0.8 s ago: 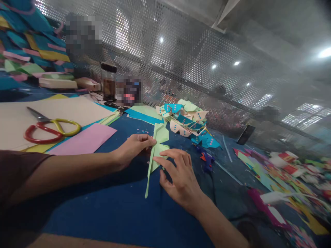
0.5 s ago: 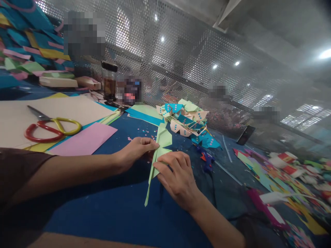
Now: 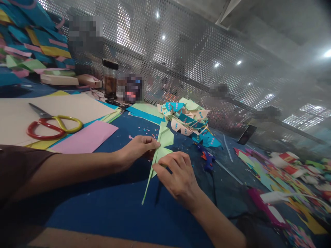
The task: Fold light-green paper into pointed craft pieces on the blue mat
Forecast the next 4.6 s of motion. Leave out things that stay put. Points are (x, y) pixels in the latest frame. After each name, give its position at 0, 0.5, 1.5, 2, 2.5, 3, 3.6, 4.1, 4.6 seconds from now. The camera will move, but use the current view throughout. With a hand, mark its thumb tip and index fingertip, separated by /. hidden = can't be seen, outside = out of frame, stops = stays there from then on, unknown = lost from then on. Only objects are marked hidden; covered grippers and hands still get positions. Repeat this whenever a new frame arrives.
light-green folded paper craft piece: (162, 147) (162, 147) (165, 143) (168, 144) (169, 146) (166, 143) stops
left hand: (163, 143)/(157, 151) (164, 143)/(157, 150) (164, 146)/(160, 150) (164, 152)/(163, 154) (166, 154)/(164, 155) (164, 143)/(160, 148) stops
right hand: (160, 169)/(154, 167) (159, 170)/(155, 168) (160, 161)/(163, 165) (162, 160)/(164, 165) (164, 160)/(166, 166) (165, 157)/(170, 155) (161, 158)/(162, 165) stops

